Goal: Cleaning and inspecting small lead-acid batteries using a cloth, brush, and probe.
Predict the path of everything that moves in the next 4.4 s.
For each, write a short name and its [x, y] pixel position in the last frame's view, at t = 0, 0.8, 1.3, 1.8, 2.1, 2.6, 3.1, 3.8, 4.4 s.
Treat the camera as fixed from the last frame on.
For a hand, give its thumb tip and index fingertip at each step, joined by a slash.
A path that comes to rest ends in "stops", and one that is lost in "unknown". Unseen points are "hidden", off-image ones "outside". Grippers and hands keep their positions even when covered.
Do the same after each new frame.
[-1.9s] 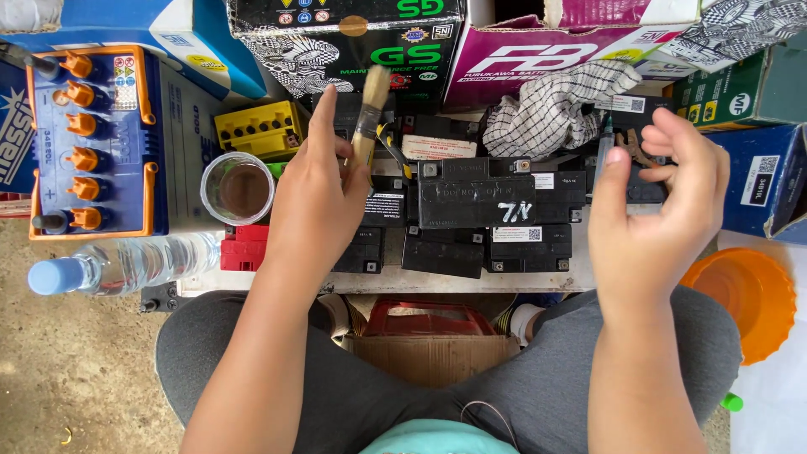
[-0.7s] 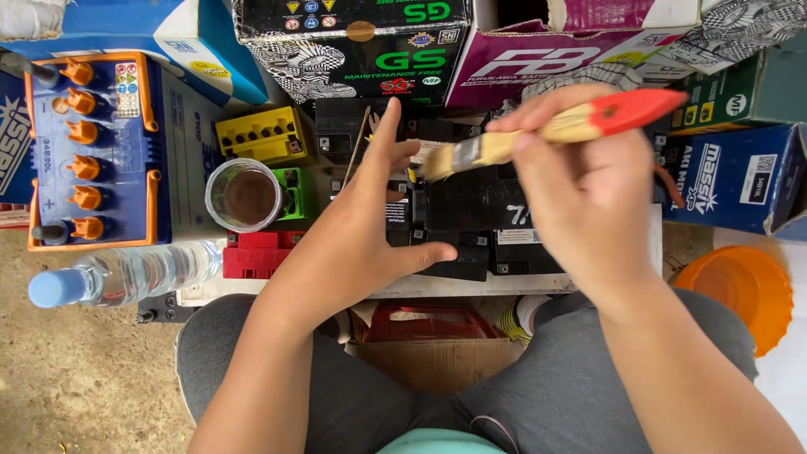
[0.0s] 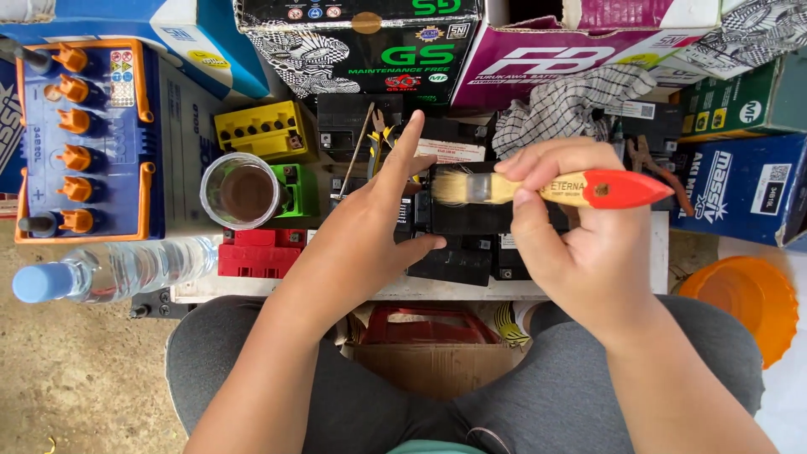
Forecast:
wooden paintbrush with red handle tip: hidden [686, 157] hidden hidden [698, 163] hidden hidden [732, 148] [590, 224]
left hand: [438, 249]/[415, 115] [441, 246]/[427, 116] [436, 251]/[434, 119] [437, 250]/[437, 119] [435, 250]/[433, 119] [421, 247]/[437, 120] [433, 247]/[437, 121] [442, 248]/[429, 126] [445, 242]/[438, 132]
right hand: [524, 186]/[537, 183] [620, 164]/[625, 160] [568, 194]/[583, 187] [511, 218]/[516, 207] [656, 155]/[650, 146] [516, 215]/[523, 199] [587, 202]/[625, 191] [674, 124]/[685, 108] [552, 253]/[535, 234]

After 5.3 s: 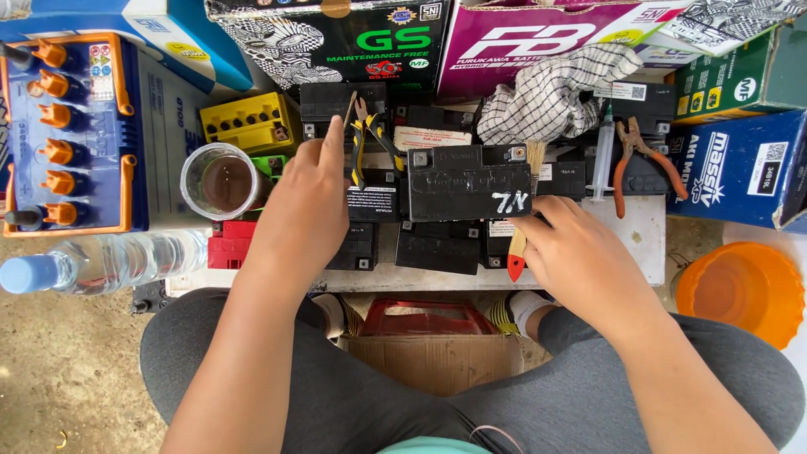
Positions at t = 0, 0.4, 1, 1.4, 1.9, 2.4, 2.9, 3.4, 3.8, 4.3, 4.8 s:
wooden paintbrush with red handle tip: [526, 212] [564, 214] stops
screwdriver with black and orange handle: [343, 136] [347, 130] [366, 134] [466, 174] [646, 141] [633, 124] [624, 176] [597, 228] [586, 249] [570, 260] [585, 283]
small black battery marked NL in white: [469, 183] [469, 183] [469, 183] [469, 183] [469, 183] [472, 185] [459, 192] [449, 196] [447, 193] [453, 195] [455, 184]
left hand: [328, 193]/[335, 120] [317, 213]/[335, 130] [344, 187]/[321, 92] [470, 208]/[338, 87] [482, 246]/[376, 171] [544, 263]/[413, 194] [495, 246]/[394, 138] [475, 259]/[396, 118] [461, 262]/[411, 118] [489, 239]/[409, 146] [484, 233]/[417, 140]
right hand: [536, 242]/[522, 228] [539, 230]/[546, 237] [571, 195]/[563, 175] [459, 243]/[481, 184] [585, 146]/[583, 110] [537, 155]/[513, 143] [525, 208]/[510, 184] [513, 252]/[504, 212] [503, 275]/[491, 236] [556, 289]/[554, 275] [572, 319]/[570, 285]

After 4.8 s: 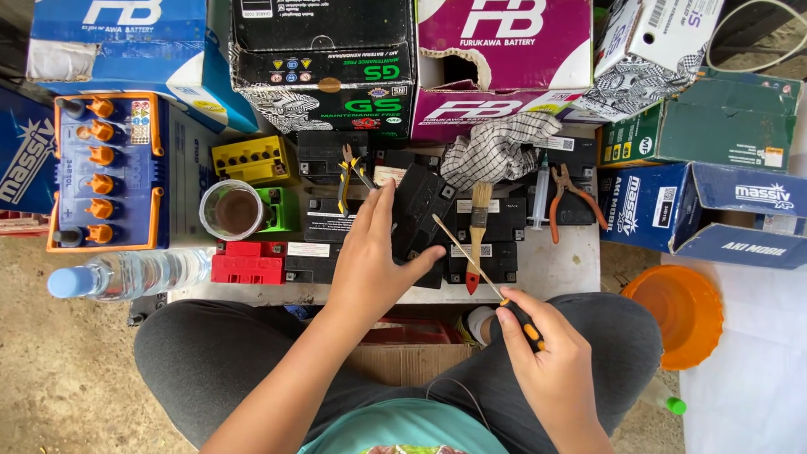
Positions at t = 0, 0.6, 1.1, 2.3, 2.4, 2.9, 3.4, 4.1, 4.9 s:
screwdriver with black and orange handle: [489, 282] [496, 278] [500, 267] [497, 253] [501, 254] [505, 254] [497, 254] [487, 256] [488, 255]
left hand: [441, 252]/[390, 181] [430, 254]/[402, 174] [430, 252]/[404, 175] [430, 256]/[404, 174] [428, 257]/[405, 175] [446, 233]/[419, 162] [445, 234]/[421, 161] stops
right hand: [503, 317]/[503, 291] [508, 309]/[502, 279] [514, 297]/[507, 266] [512, 284]/[504, 253] [517, 285]/[507, 254] [525, 284]/[510, 254] [514, 283]/[504, 254] [500, 286]/[493, 258] [503, 277]/[489, 252]

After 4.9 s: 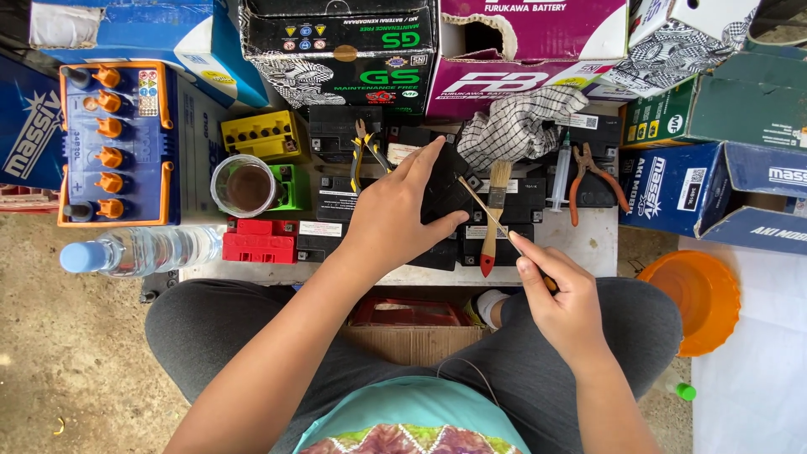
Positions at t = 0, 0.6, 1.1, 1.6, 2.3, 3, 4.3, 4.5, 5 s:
right hand: [522, 260]/[509, 233] [539, 261]/[517, 232] [519, 256]/[507, 231] [511, 256]/[499, 231] [529, 265]/[519, 232] [528, 261]/[513, 233] [507, 250]/[510, 234] stops

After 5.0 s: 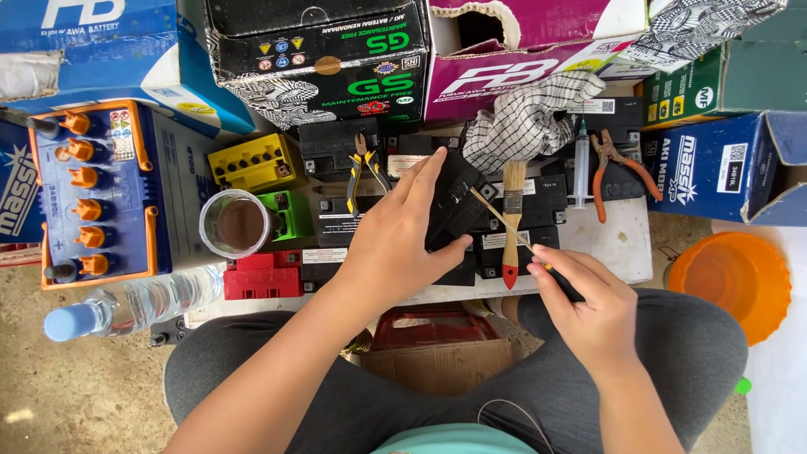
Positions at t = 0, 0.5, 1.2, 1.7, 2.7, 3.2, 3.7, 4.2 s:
screwdriver with black and orange handle: [527, 246] [527, 252] [534, 257] [546, 273] [537, 261] [529, 251] [538, 266] [529, 260]
right hand: [532, 264]/[532, 249] [537, 276]/[532, 248] [542, 287]/[540, 253] [560, 304]/[554, 276] [551, 285]/[550, 269] [536, 275]/[536, 250] [554, 292]/[551, 272] [544, 283]/[540, 266]

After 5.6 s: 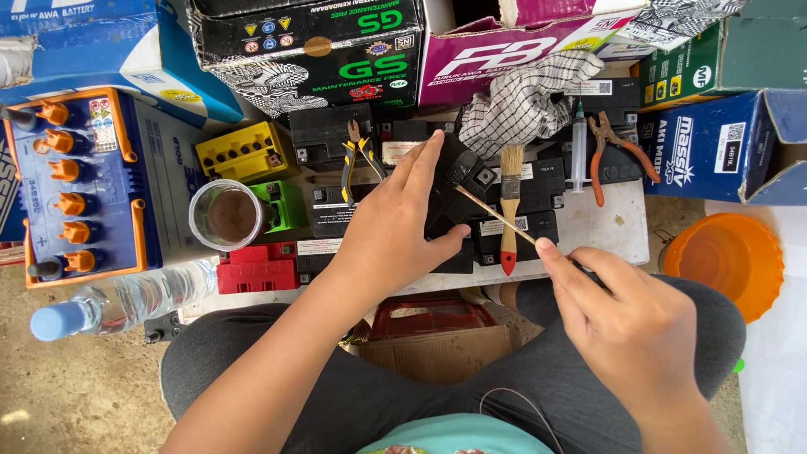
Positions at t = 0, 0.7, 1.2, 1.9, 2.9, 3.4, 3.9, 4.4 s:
screwdriver with black and orange handle: [533, 241] [536, 229] [533, 230] [525, 231] [524, 250] [506, 257] stops
left hand: [465, 231]/[437, 132] [464, 230]/[438, 131] [462, 251]/[429, 132] [451, 255]/[433, 137] stops
right hand: [558, 260]/[544, 249] [552, 242]/[548, 232] [551, 254]/[545, 234] [544, 252]/[535, 231] [558, 277]/[532, 251] [530, 289]/[518, 262] [524, 285]/[513, 261] [521, 285]/[511, 261]

